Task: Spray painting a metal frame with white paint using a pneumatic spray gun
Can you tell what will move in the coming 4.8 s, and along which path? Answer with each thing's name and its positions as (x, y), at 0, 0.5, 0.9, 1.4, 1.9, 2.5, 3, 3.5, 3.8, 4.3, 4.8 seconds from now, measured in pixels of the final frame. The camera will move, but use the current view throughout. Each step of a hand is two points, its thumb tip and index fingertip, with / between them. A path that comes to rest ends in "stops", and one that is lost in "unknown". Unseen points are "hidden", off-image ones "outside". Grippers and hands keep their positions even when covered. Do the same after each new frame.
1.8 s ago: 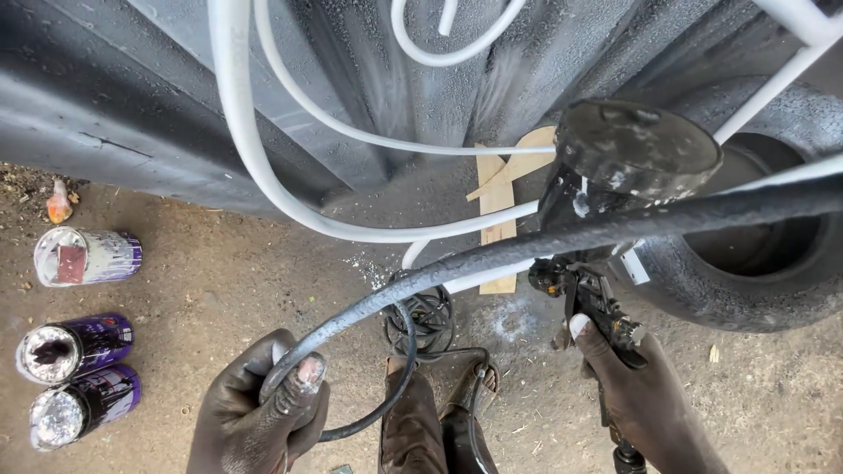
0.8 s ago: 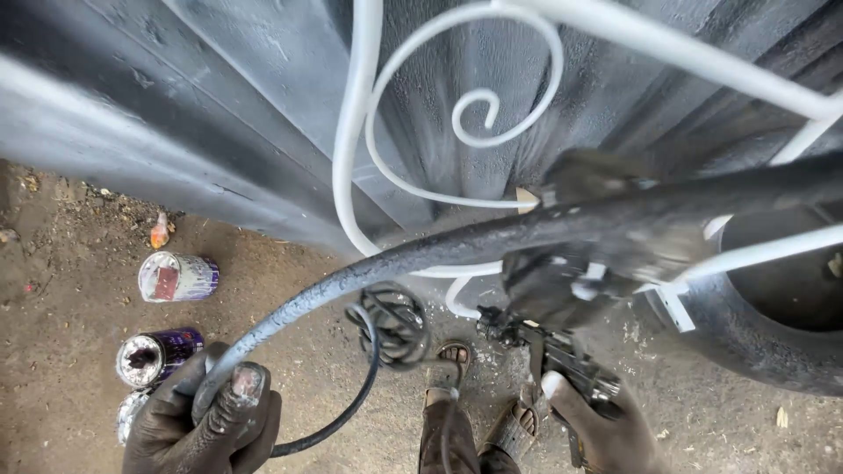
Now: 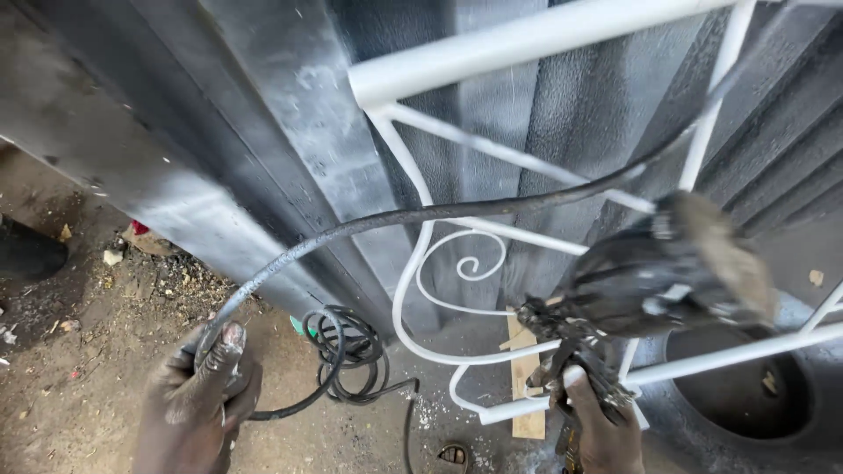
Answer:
black pneumatic spray gun with paint cup: (613, 309) (625, 280) (602, 286) (497, 379) (412, 393) (406, 315) (353, 292) (360, 277) (418, 258) (496, 163) (626, 41)
black coiled air hose: (345, 353) (348, 420) (232, 307) (133, 228) (98, 224) (91, 216) (31, 187) (44, 188) (28, 199) outside outside
left hand: (240, 338)/(231, 359) (191, 324)/(191, 323) (104, 215)/(98, 226) (152, 173)/(128, 185) (141, 151)/(122, 171) (139, 141)/(123, 161) (72, 100)/(81, 129) (85, 107)/(84, 132) (72, 116)/(82, 142) outside outside
right hand: (574, 374)/(568, 387) (584, 356)/(567, 367) (552, 361)/(541, 385) (413, 411)/(419, 419) (346, 436)/(346, 442) (319, 355)/(351, 354) (256, 345)/(332, 334) (268, 340)/(319, 337) (324, 337)/(358, 358) (432, 240)/(440, 259) (594, 156)/(582, 172)

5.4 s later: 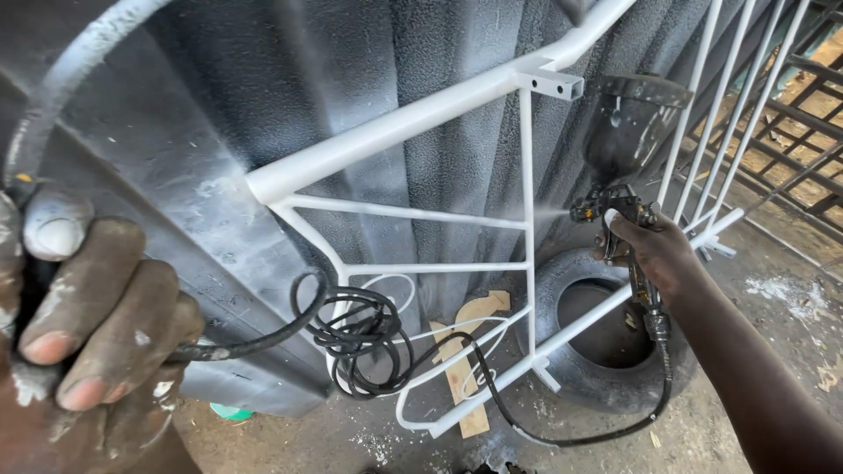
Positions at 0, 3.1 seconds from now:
black pneumatic spray gun with paint cup: (622, 178) (506, 233)
black coiled air hose: (358, 336) (185, 322)
left hand: outside/(50, 245) outside
right hand: (611, 222)/(608, 228) (479, 323)/(487, 277)

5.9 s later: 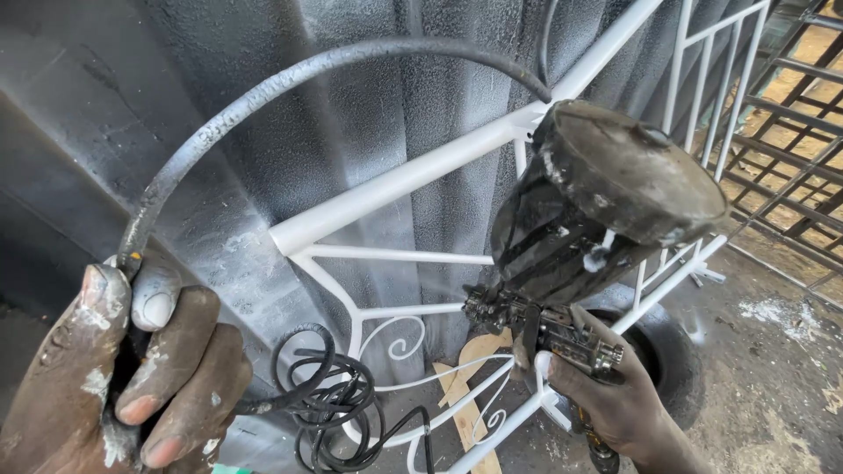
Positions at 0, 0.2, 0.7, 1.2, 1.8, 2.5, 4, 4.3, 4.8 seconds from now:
black pneumatic spray gun with paint cup: (573, 257) (594, 248) (592, 348) (600, 473) outside outside (657, 405) (638, 421) (646, 399)
black coiled air hose: (332, 395) (331, 422) (391, 417) outside outside outside outside outside outside
left hand: outside/(3, 339) (115, 304)/(168, 354) (261, 409)/(274, 449) outside outside outside outside outside outside
right hand: (547, 363)/(547, 340) (567, 339)/(573, 323) (578, 416)/(585, 417) outside outside outside (630, 439)/(624, 451) (636, 459)/outside (668, 435)/(681, 454)

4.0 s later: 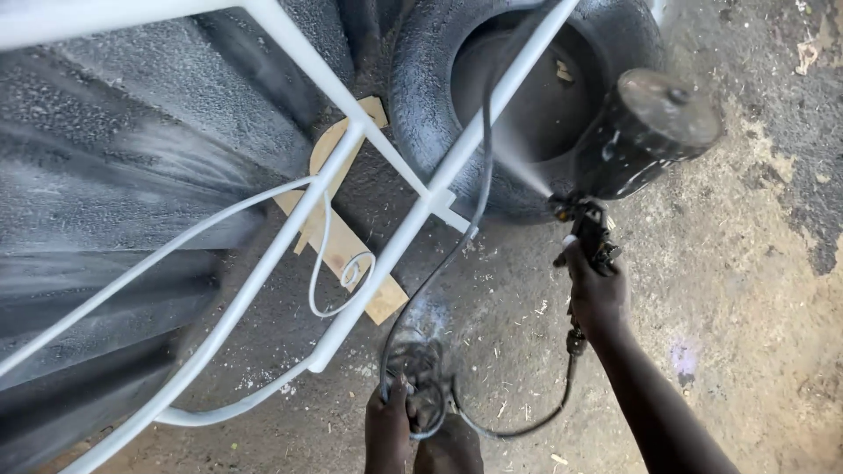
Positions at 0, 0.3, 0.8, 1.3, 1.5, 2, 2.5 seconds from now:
black pneumatic spray gun with paint cup: (616, 169) (580, 205) (594, 160) outside (698, 26) outside outside
black coiled air hose: (419, 369) (447, 328) (504, 335) (529, 242) (542, 226) (582, 88) (611, 105)
left hand: (403, 379)/(402, 400) (405, 351)/(415, 369) (454, 344)/(468, 360) (504, 286)/(522, 293) (518, 244)/(547, 262) (564, 120)/(589, 136) (568, 152)/(595, 151)
right hand: (567, 245)/(557, 262) (577, 272)/(585, 290) (632, 215)/(651, 240) (686, 79)/(689, 106) (692, 83)/(679, 98) outside outside

